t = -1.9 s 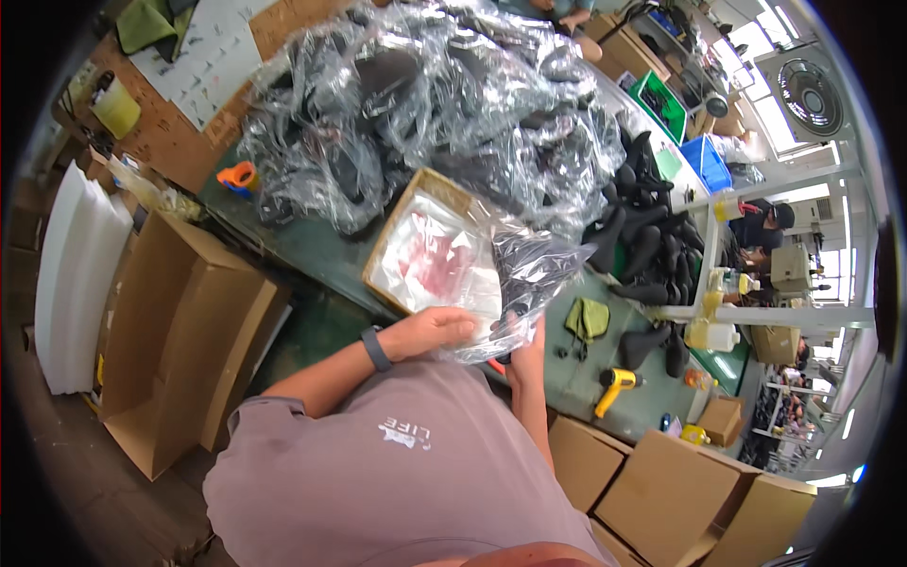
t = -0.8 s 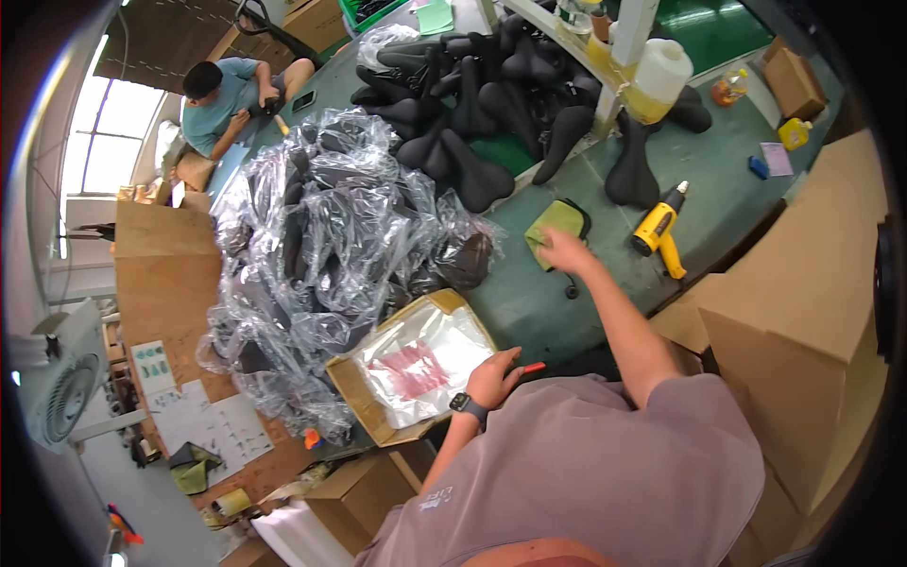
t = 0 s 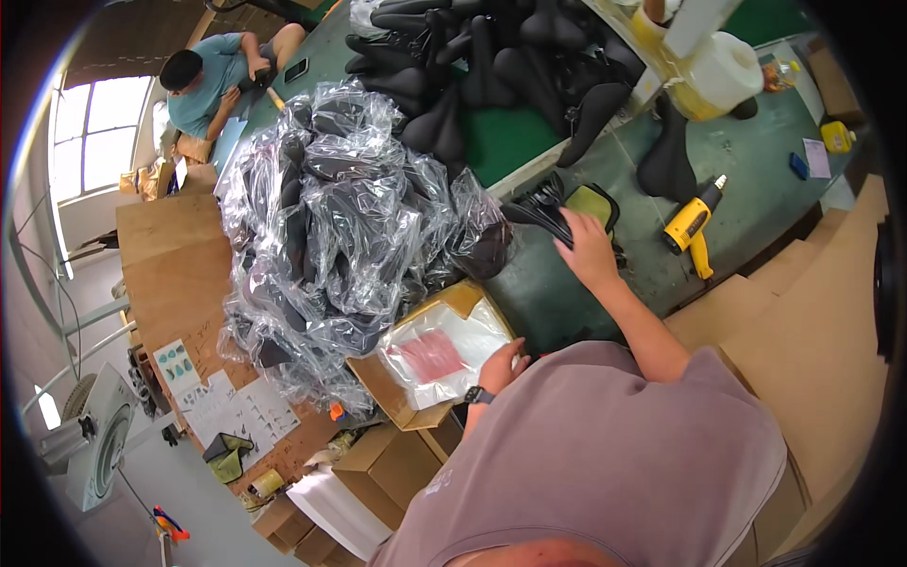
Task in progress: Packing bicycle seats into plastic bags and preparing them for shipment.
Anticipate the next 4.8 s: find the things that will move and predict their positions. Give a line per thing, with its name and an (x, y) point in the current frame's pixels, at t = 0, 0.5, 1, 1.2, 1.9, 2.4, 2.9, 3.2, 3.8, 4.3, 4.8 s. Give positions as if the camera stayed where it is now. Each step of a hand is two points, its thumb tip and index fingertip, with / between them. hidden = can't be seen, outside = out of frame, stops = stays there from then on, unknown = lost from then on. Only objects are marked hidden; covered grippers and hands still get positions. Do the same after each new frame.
black bicycle seat: (539, 217) (518, 313) (389, 502) (383, 508) (431, 480) (448, 429) (419, 410) (372, 461) (377, 490) (347, 478) (281, 328)
clear plastic bag: hidden hidden hidden hidden hidden (444, 333) (430, 358) (404, 379) (422, 407) (390, 383) (283, 313)
left hand: (528, 358)/(521, 338) (542, 394)/(538, 369) (427, 423)/(380, 381) (422, 417)/(408, 391) (501, 321)/(493, 320) (484, 325)/(490, 324) (410, 369)/(412, 367) (418, 413)/(425, 408) (381, 438)/(384, 435) (398, 458)/(391, 425) (287, 357)/(288, 351)
right hand: (561, 242)/(567, 208) (573, 276)/(535, 312) (521, 421)/(478, 438) (507, 430)/(481, 443) (532, 435)/(540, 425) (513, 385)/(526, 371) (480, 372)/(477, 352) (441, 413)/(444, 403) (463, 448)/(452, 420) (430, 443)/(414, 416) (502, 407)/(503, 379)

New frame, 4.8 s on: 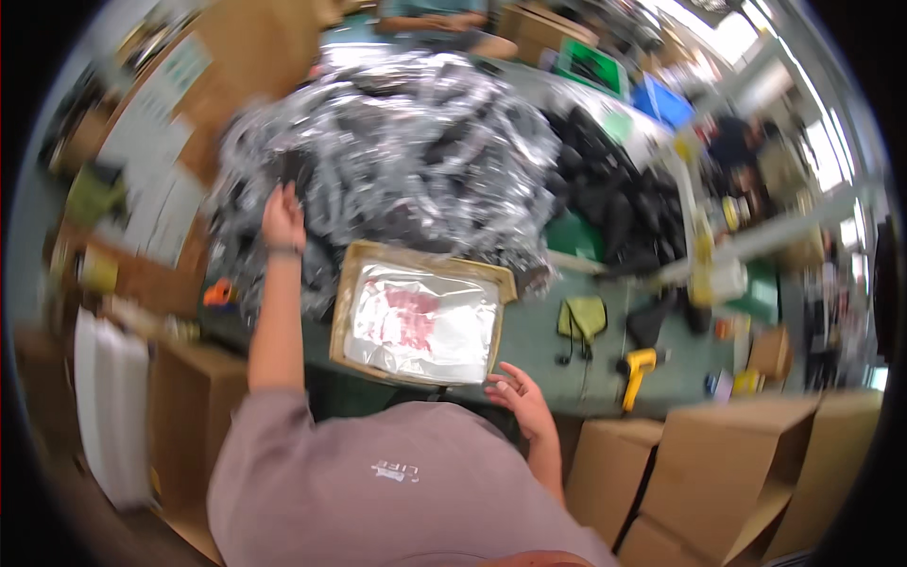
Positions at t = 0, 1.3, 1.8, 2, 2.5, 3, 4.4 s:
black bicycle seat: hidden (560, 183) (556, 240) (559, 292) (558, 269) (575, 251) (525, 368)
left hand: (270, 200)/(277, 197) (487, 378)/(477, 363) (489, 378)/(481, 361) (493, 390)/(486, 373) (462, 416)/(454, 396) (467, 398)/(465, 378) (454, 336)/(452, 338)
right hand: (496, 383)/(499, 362) (561, 197)/(555, 210) (569, 255)/(558, 259) (548, 314)/(555, 322) (541, 260)/(553, 242) (596, 271)/(607, 263) (566, 410)/(504, 443)

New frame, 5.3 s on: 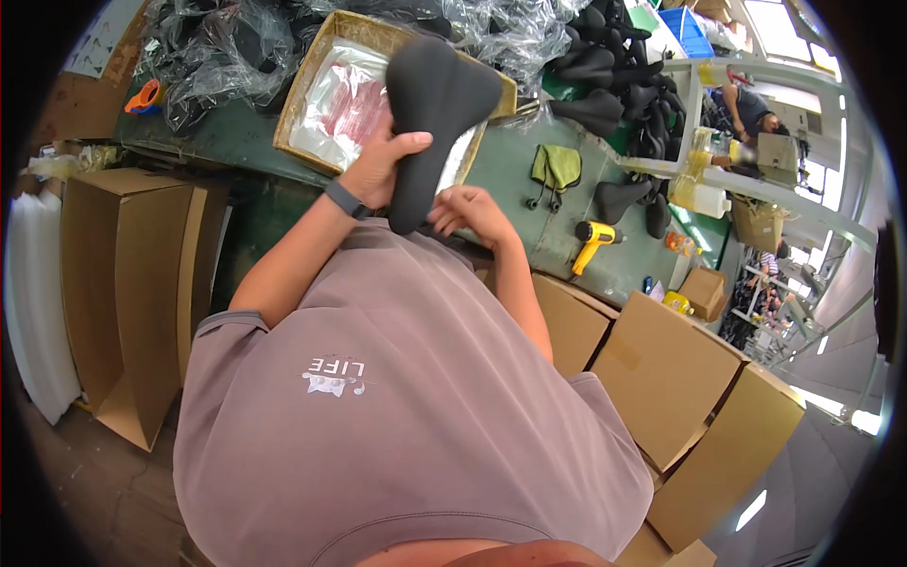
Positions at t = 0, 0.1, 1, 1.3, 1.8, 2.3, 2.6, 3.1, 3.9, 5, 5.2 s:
black bicycle seat: (429, 116) (417, 106) (493, 222) (484, 225) (461, 213) (457, 215) (457, 218) (463, 219) (460, 217) (404, 178) (404, 177)
orange lighter: (458, 218) (458, 218) (631, 179) (618, 150) (570, 109) (561, 111) (567, 111) (587, 91) (567, 98) (574, 175) (567, 172)
left hand: (423, 129)/(438, 116) (395, 121)/(413, 103) (445, 166)/(491, 185) (451, 175)/(494, 190) (409, 161)/(473, 180) (391, 163)/(458, 180) (386, 169)/(456, 183) (395, 172)/(456, 182) (388, 169)/(457, 179) (320, 169)/(385, 180) (319, 169)/(388, 177)
right hand: (454, 188)/(442, 198) (465, 203)/(473, 194) (636, 180)/(635, 153) (628, 152)/(615, 141) (584, 114)/(578, 100) (571, 118)/(567, 103) (565, 123)/(571, 105) (584, 98)/(588, 83) (563, 111)/(560, 95) (588, 182)/(577, 168) (581, 178)/(570, 165)

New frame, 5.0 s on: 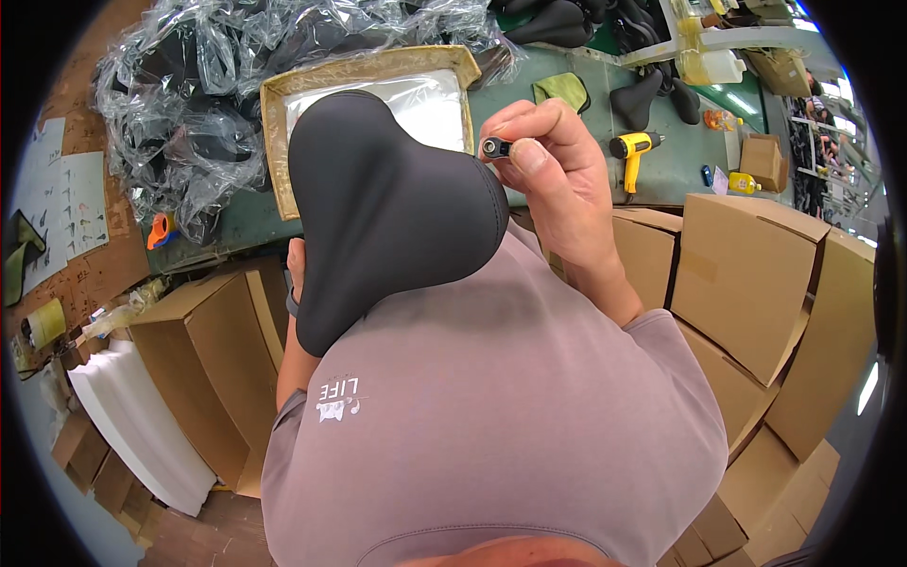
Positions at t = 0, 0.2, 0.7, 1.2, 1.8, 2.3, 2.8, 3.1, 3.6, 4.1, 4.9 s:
black bicycle seat: (383, 213) (381, 214) (379, 216) (364, 238) (369, 262) (473, 99) (527, 220) (511, 175) (391, 137) (202, 47) hidden
orange lighter: (497, 147) (490, 148) (485, 153) (535, 220) (526, 123) (508, 141) stops
clear plastic bag: hidden hidden hidden hidden hidden hidden (382, 138) (375, 140) (331, 165) (222, 40) hidden
left hand: (305, 252)/(372, 220) (303, 254)/(372, 218) (294, 268)/(366, 219) (296, 229)/(367, 178) (291, 234)/(380, 212) (462, 152)/(435, 93) (451, 135)/(437, 128) (415, 139)/(409, 145) (414, 192)/(408, 190) (242, 55)/(238, 47) (452, 117)/(444, 118)
right hand: (518, 145)/(501, 135) (508, 146)/(492, 137) (497, 159)/(487, 144) (506, 278)/(501, 144) (515, 118)/(519, 105) (530, 163)/(496, 125) (526, 227)/(513, 240) (506, 205)/(508, 198) (436, 163)/(433, 117) (354, 168)/(323, 133) (524, 28)/(533, 46)

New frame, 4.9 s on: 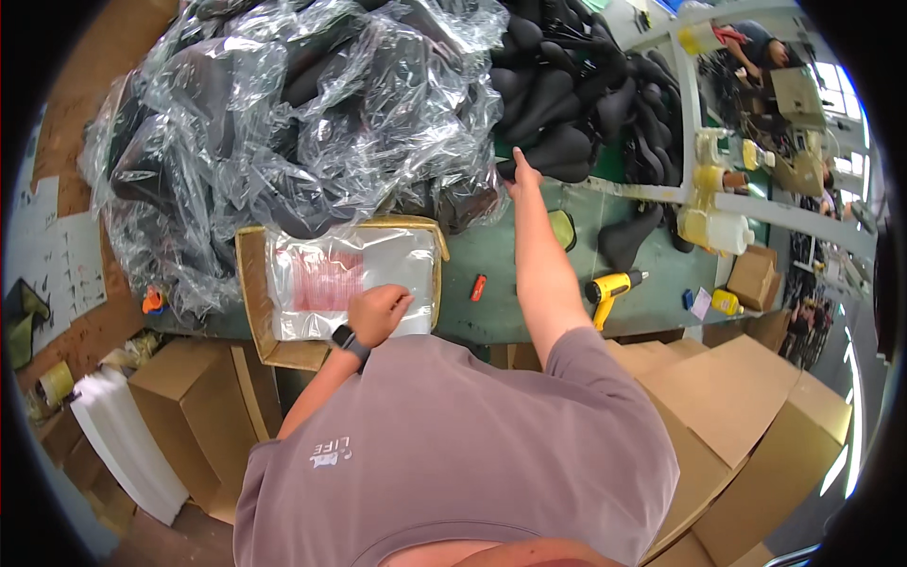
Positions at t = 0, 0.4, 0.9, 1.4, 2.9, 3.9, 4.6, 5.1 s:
black bicycle seat: (550, 153) (541, 183) (533, 368) (384, 314) hidden (162, 342) (182, 335) (162, 313)
clear plastic bag: (347, 281) (347, 281) (346, 277) (318, 317) hidden (169, 343) (191, 338) (168, 314)
orange tape dispenser: (153, 301) (153, 301) (153, 301) (153, 301) (152, 312) (153, 424) stops
left hand: (410, 301)/(404, 300) (400, 285)/(391, 285) (391, 273)/(384, 277) (358, 347)/(359, 338) (166, 302)/(162, 297) (163, 423)/(157, 422) (160, 324)/(154, 325) (124, 326)/(128, 328)
right hand: (514, 148)/(523, 164) (522, 222)/(556, 210) (518, 407)/(496, 380) (402, 371)/(394, 342) (149, 353)/(148, 340) (251, 365)/(247, 345) (285, 393)/(281, 372) (282, 395)/(280, 375)

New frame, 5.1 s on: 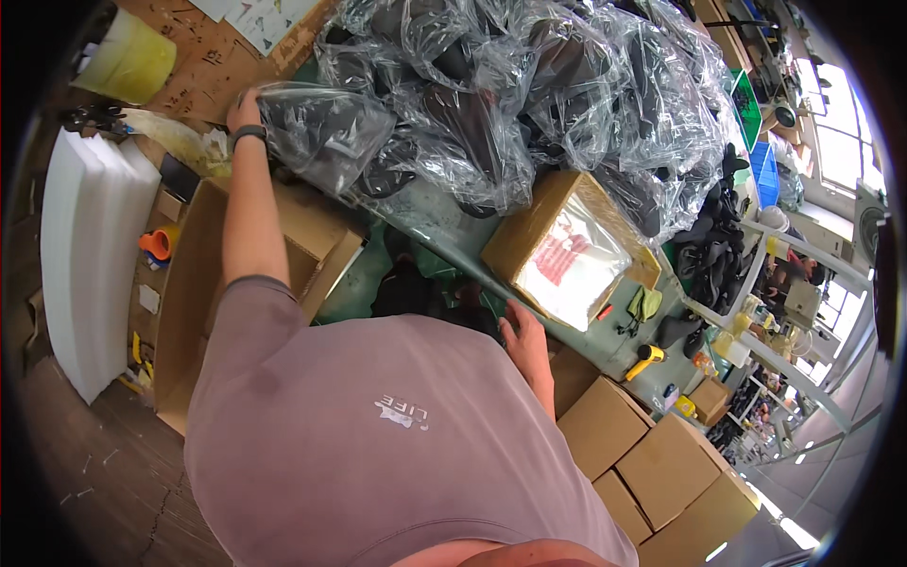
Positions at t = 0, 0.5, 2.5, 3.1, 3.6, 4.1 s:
black bicycle seat: (319, 128) (365, 100) hidden hidden hidden hidden
clear plastic bag: (329, 135) (365, 100) hidden hidden hidden hidden
black bicycle seat: hidden hidden (727, 343) (704, 375) (712, 390) (713, 387)
left hand: (247, 97)/(238, 106) (302, 125)/(307, 119) (681, 364)/(691, 351) (748, 318)/(751, 301) (725, 392)/(741, 362) (721, 382)/(733, 350)
right hand: (503, 319)/(510, 299) (512, 317)/(520, 298) (715, 377)/(706, 346) (701, 407)/(681, 372) (698, 414)/(673, 377) (698, 415)/(671, 384)

